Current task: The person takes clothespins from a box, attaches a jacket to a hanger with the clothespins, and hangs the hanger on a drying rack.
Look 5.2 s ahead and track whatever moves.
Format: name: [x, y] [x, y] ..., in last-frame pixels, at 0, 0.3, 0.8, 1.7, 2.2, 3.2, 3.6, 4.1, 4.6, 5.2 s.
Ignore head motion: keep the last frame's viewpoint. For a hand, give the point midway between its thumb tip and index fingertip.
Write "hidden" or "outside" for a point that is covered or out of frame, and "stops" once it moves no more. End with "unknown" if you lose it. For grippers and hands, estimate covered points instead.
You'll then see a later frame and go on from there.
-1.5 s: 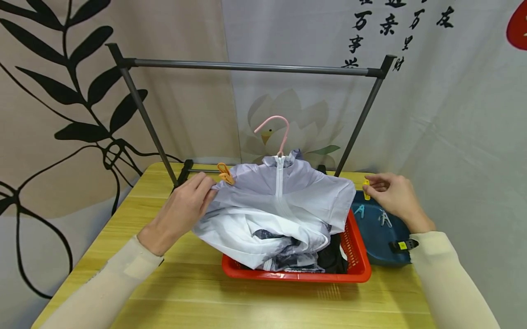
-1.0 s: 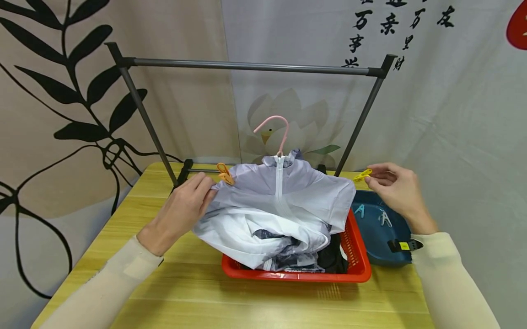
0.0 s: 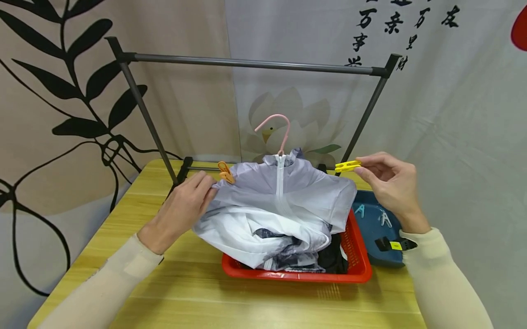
yellow clothespin: [348, 166] [340, 168] [332, 171] [325, 173] [325, 171] [326, 171] [326, 170] [328, 171] [329, 171] [332, 170]
right hand: [353, 166] [347, 167] [338, 170] [327, 170] [326, 168] [328, 173] [321, 184] [322, 186] [324, 186] [327, 185]

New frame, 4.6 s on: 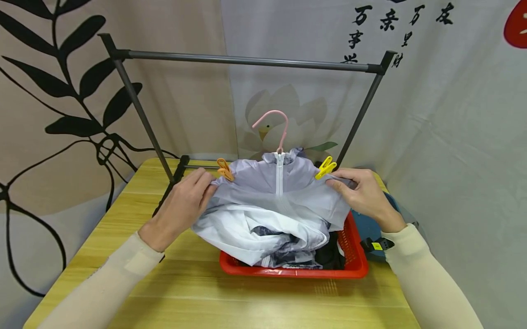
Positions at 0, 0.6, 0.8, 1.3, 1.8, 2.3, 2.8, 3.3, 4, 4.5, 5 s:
yellow clothespin: [326, 168] [330, 167] [330, 167] [332, 166] [338, 164] [344, 163] [346, 161] [349, 161] [345, 163] [340, 162] [340, 160]
lavender and white jacket with pink hanger: [278, 205] [279, 205] [279, 205] [278, 205] [279, 202] [280, 200] [282, 200] [284, 199] [281, 200] [272, 200] [268, 196]
red plastic laundry basket with dark clothes: [294, 239] [294, 239] [294, 239] [294, 239] [294, 239] [294, 239] [294, 239] [294, 239] [285, 238] [262, 236] [237, 234]
left hand: [209, 186] [212, 184] [212, 184] [199, 182] [189, 188] [192, 205] [206, 224] [218, 232] [213, 236] [193, 232] [167, 230]
right hand: [321, 183] [325, 182] [325, 182] [327, 181] [331, 179] [338, 178] [340, 176] [342, 176] [340, 177] [334, 177] [333, 176]

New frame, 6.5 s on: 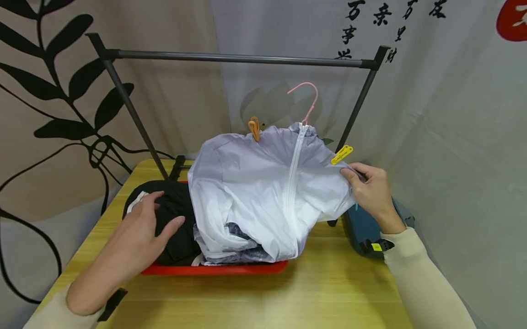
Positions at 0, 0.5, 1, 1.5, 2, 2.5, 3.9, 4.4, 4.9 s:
yellow clothespin: [342, 154] [339, 153] [337, 153] [334, 154] [331, 158] [329, 161] [348, 151] [343, 154] [343, 158]
lavender and white jacket with pink hanger: [270, 191] [270, 191] [272, 189] [272, 189] [274, 190] [273, 189] [282, 181] [279, 184] [278, 187]
left hand: [167, 205] [241, 236] [262, 240] [254, 233] [251, 228] [244, 215] [230, 184] [229, 209] [229, 210]
right hand: [336, 170] [333, 169] [331, 168] [329, 170] [326, 174] [325, 175] [341, 167] [337, 170] [337, 173]

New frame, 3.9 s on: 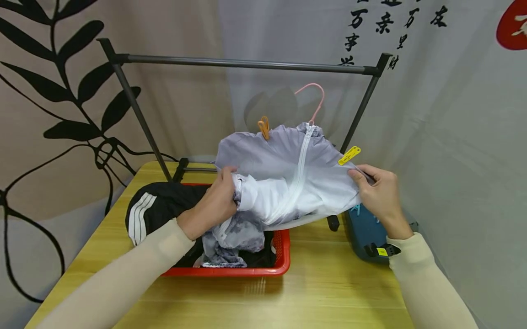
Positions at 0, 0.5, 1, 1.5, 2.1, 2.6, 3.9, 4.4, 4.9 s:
yellow clothespin: [350, 155] [346, 158] [346, 162] [342, 163] [345, 164] [351, 157] [370, 142] [363, 142] [365, 143]
lavender and white jacket with pink hanger: [285, 184] [281, 187] [281, 190] [279, 191] [280, 191] [286, 181] [313, 150] [319, 160] [320, 165]
left hand: [233, 187] [231, 211] [231, 212] [230, 214] [229, 208] [228, 188] [267, 144] [286, 155] [285, 163]
right hand: [343, 171] [340, 174] [339, 177] [337, 178] [339, 178] [345, 173] [361, 157] stops

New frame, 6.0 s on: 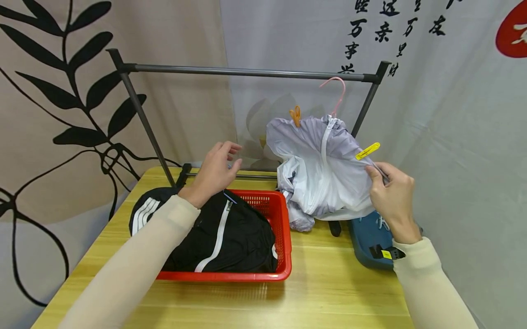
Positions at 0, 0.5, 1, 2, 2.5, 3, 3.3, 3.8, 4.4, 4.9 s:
yellow clothespin: [368, 151] [368, 152] [367, 153] [364, 154] [365, 154] [366, 150] [364, 139] [354, 125] [343, 132] [343, 136]
lavender and white jacket with pink hanger: [319, 170] [319, 170] [318, 171] [316, 172] [317, 172] [317, 168] [315, 162] [305, 151] [306, 161] [307, 164]
left hand: [237, 155] [220, 150] [198, 143] [137, 120] [137, 112] stops
right hand: [363, 166] [362, 167] [361, 168] [359, 169] [361, 169] [362, 165] [359, 156] [348, 141] [339, 147] [339, 151]

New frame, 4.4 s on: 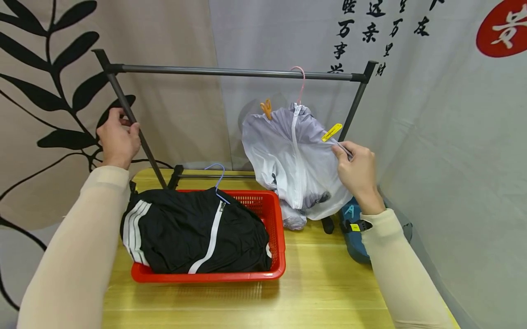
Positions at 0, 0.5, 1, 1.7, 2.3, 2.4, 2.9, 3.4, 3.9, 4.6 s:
left hand: [127, 116] [127, 116] [127, 116] [127, 116] [127, 116] [127, 116] [134, 136] [141, 152] [167, 178] [173, 195]
right hand: [329, 147] [329, 151] [332, 150] [336, 155] [327, 168] [324, 170] [314, 178] [301, 186] [286, 191] [267, 197]

